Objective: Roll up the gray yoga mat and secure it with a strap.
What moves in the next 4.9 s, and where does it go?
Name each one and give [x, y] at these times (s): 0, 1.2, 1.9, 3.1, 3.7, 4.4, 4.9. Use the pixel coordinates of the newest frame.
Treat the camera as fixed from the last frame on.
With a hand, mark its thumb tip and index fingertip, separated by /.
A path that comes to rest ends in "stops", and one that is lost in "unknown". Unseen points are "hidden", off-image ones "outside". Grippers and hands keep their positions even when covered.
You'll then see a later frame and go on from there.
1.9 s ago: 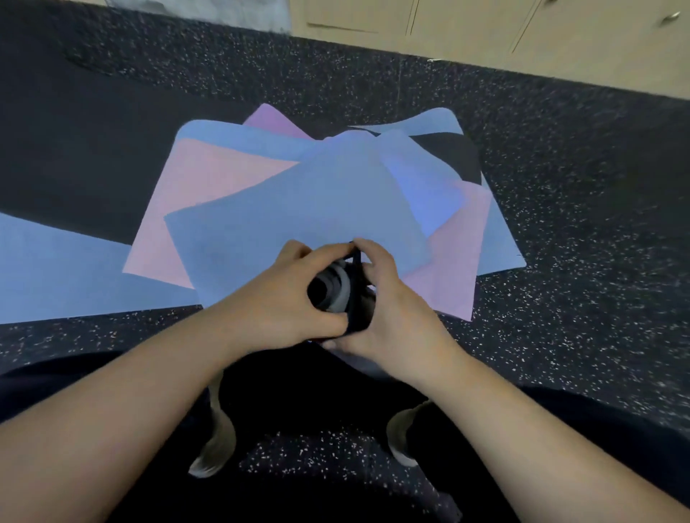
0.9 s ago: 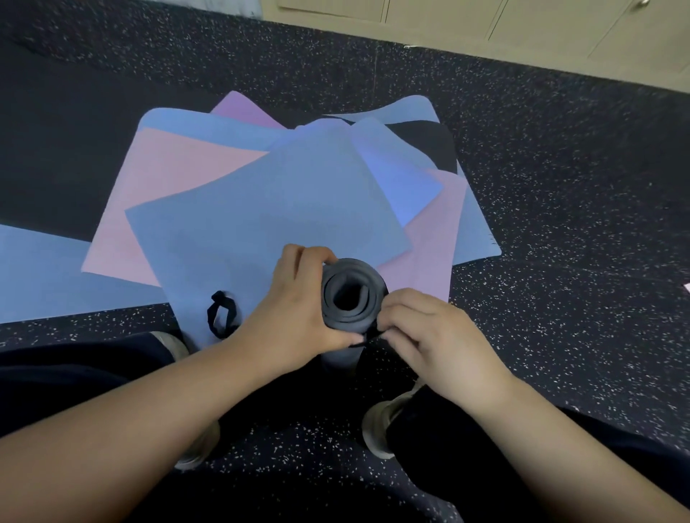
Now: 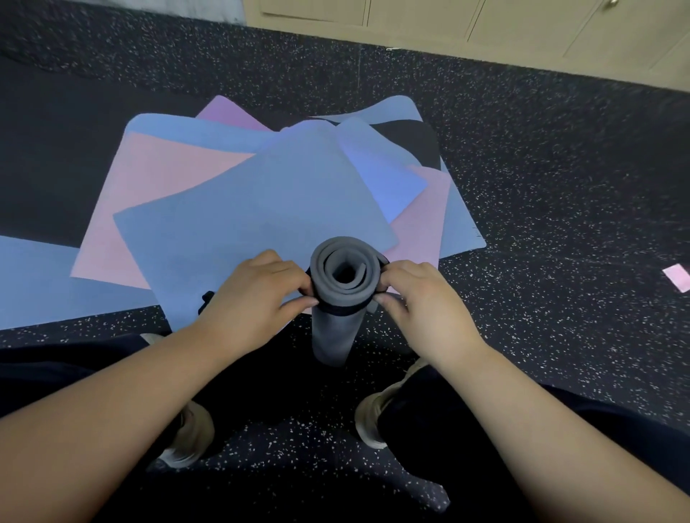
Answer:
gray yoga mat: [342, 297] [350, 291] [341, 263] [453, 224] [516, 288] [501, 366] [502, 395]
black elastic strap: [343, 310] [342, 320] [335, 294] [478, 277] [550, 330] [510, 361] [530, 321]
left hand: [317, 297]/[308, 297] [309, 322]/[317, 306] [325, 279]/[305, 217] [574, 249]/[619, 203] [632, 295]/[628, 256] [549, 325]/[540, 277] [542, 350]/[544, 303]
right hand: [376, 297]/[378, 292] [369, 316]/[371, 302] [330, 285]/[362, 228] [588, 269]/[650, 149] [549, 335]/[676, 273] [516, 362]/[567, 328] [509, 421]/[543, 384]

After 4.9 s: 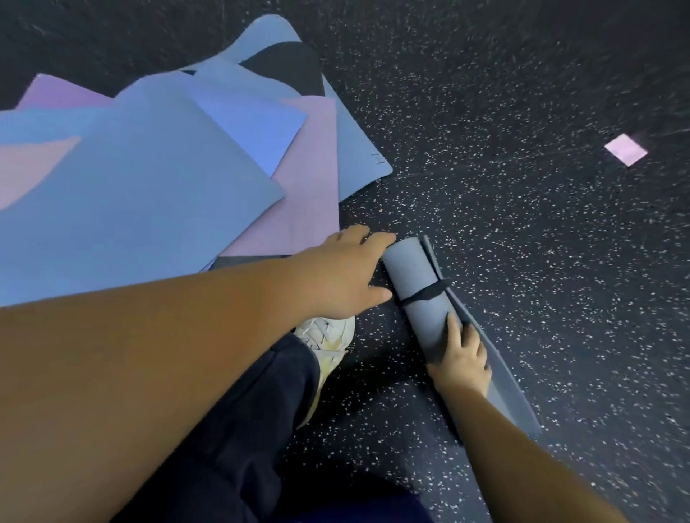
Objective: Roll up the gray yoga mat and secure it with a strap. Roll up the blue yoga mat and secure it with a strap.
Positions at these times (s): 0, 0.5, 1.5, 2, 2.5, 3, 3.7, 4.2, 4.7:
gray yoga mat: [451, 329] [454, 320] [460, 291] [448, 241] stops
blue yoga mat: [124, 205] [124, 205] [124, 205] [124, 205] [124, 205] [124, 205] [124, 205] [124, 205] [120, 226]
black elastic strap: [44, 342] [44, 342] [44, 342] [44, 342] [44, 342] [44, 342] [75, 324] [109, 332] hidden
left hand: [389, 288]/[393, 227] [404, 303]/[408, 242] [407, 282]/[408, 209] [150, 240]/[127, 141] outside outside [84, 329]/[85, 301] [120, 351]/[118, 326] [127, 337]/[143, 322]
right hand: [427, 364]/[458, 314] [443, 370]/[460, 325] [440, 330]/[458, 283] [275, 230]/[300, 156] outside [84, 229]/[94, 173] [155, 275]/[149, 243] [168, 285]/[162, 257] [175, 289]/[178, 284]

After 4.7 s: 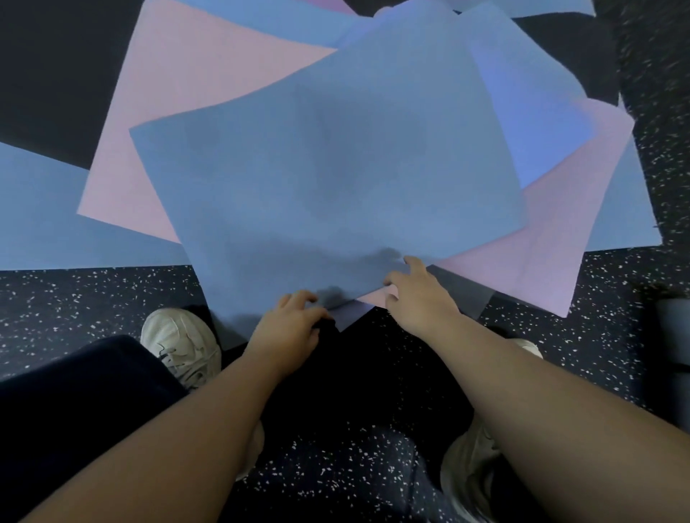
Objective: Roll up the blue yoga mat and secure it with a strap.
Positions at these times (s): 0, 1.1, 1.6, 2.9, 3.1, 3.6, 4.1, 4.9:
blue yoga mat: [329, 178] [325, 148] [302, 17] [300, 195] [311, 202] [351, 162] [383, 132] [369, 118]
left hand: [320, 325]/[333, 310] [307, 287]/[292, 241] [254, 166]/[216, 20] [207, 59]/[244, 14] [279, 75]/[277, 33] [353, 143]/outside [280, 247]/[317, 199] [323, 226]/[335, 227]
right hand: [391, 292]/[384, 281] [374, 273]/[355, 229] [363, 179]/[344, 76] [313, 117]/[310, 72] [347, 110]/[318, 66] [442, 112]/[457, 25] [475, 173]/[502, 87] [387, 273]/[356, 252]

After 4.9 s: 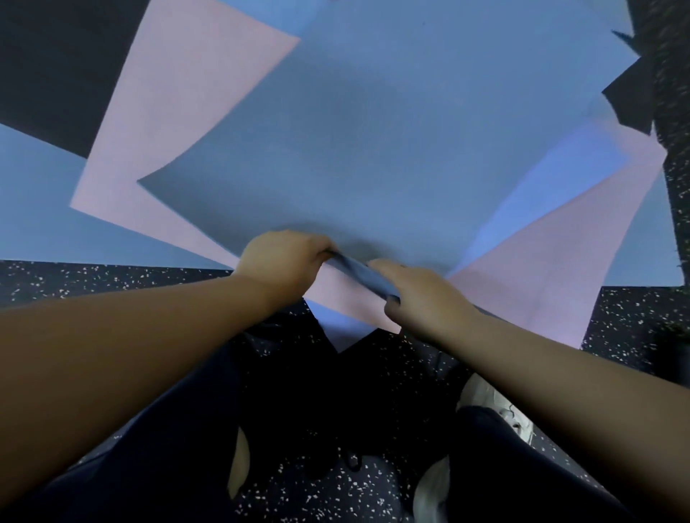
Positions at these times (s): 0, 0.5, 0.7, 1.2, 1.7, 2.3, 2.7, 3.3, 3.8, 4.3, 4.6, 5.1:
blue yoga mat: [388, 129] [362, 133] [359, 144] [362, 137] [361, 145] [347, 161] [348, 168] [348, 169] [346, 167] [345, 161] [346, 157] [349, 147]
left hand: [330, 244]/[342, 244] [307, 286]/[318, 273] [303, 283]/[297, 264] [309, 278]/[299, 246] [304, 277]/[339, 255] [303, 312]/[338, 301] [296, 304]/[303, 292] [289, 313]/[294, 295] [289, 292]/[314, 270] [299, 285]/[334, 266] [284, 277]/[334, 258] [287, 245]/[311, 234]
right hand: [394, 299]/[363, 274] [441, 313]/[416, 286] [439, 295]/[438, 288] [415, 287]/[407, 254] [414, 316]/[385, 280] [394, 329]/[370, 310] [392, 309]/[370, 296] [423, 314]/[397, 301] [411, 319]/[401, 301] [412, 288]/[397, 280] [414, 285]/[402, 270] [416, 281]/[399, 277]

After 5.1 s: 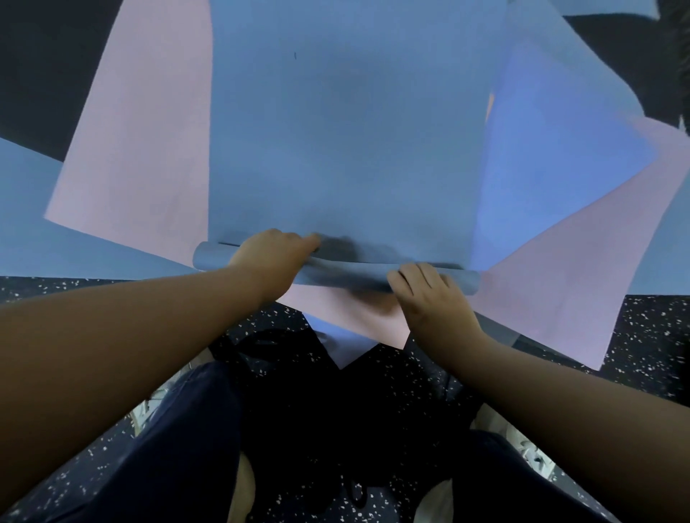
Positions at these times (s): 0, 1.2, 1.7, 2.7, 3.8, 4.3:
blue yoga mat: [350, 146] [345, 140] [341, 174] [342, 171] [338, 156] [338, 148]
left hand: [284, 254]/[310, 241] [289, 252]/[332, 232] [292, 310]/[330, 293] [283, 277]/[337, 259] [302, 238]/[346, 211] [303, 263]/[337, 213]
right hand: [426, 295]/[407, 289] [418, 288]/[411, 263] [416, 334]/[395, 308] [421, 312]/[390, 285] [418, 293]/[396, 264] [421, 290]/[402, 237]

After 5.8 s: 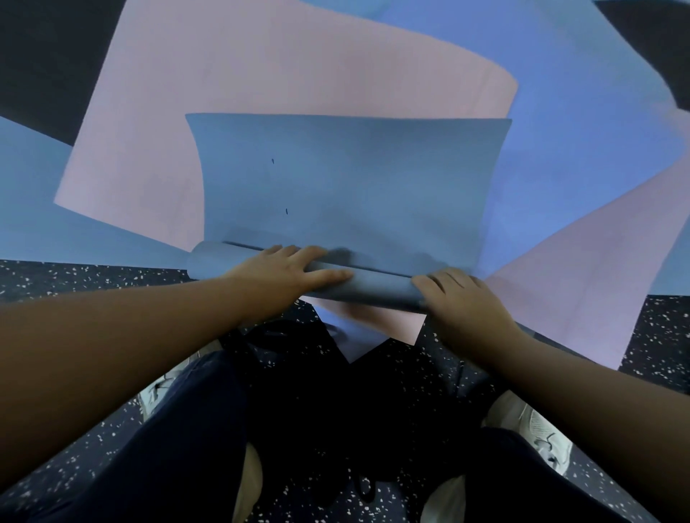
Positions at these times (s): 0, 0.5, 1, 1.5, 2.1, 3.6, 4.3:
blue yoga mat: [345, 216] [346, 210] [347, 206] [346, 199] [347, 189] [353, 273] [353, 255]
left hand: [289, 277]/[357, 265] [295, 292]/[337, 248] [303, 242]/[354, 214] [306, 231]/[329, 213] [318, 236]/[357, 181] [331, 302]/[364, 237] [308, 272]/[343, 245]
right hand: [444, 318]/[423, 287] [443, 278]/[427, 262] [434, 287]/[412, 262] [439, 265]/[419, 234] [442, 254]/[423, 219] [414, 328]/[412, 277] [429, 279]/[426, 259]

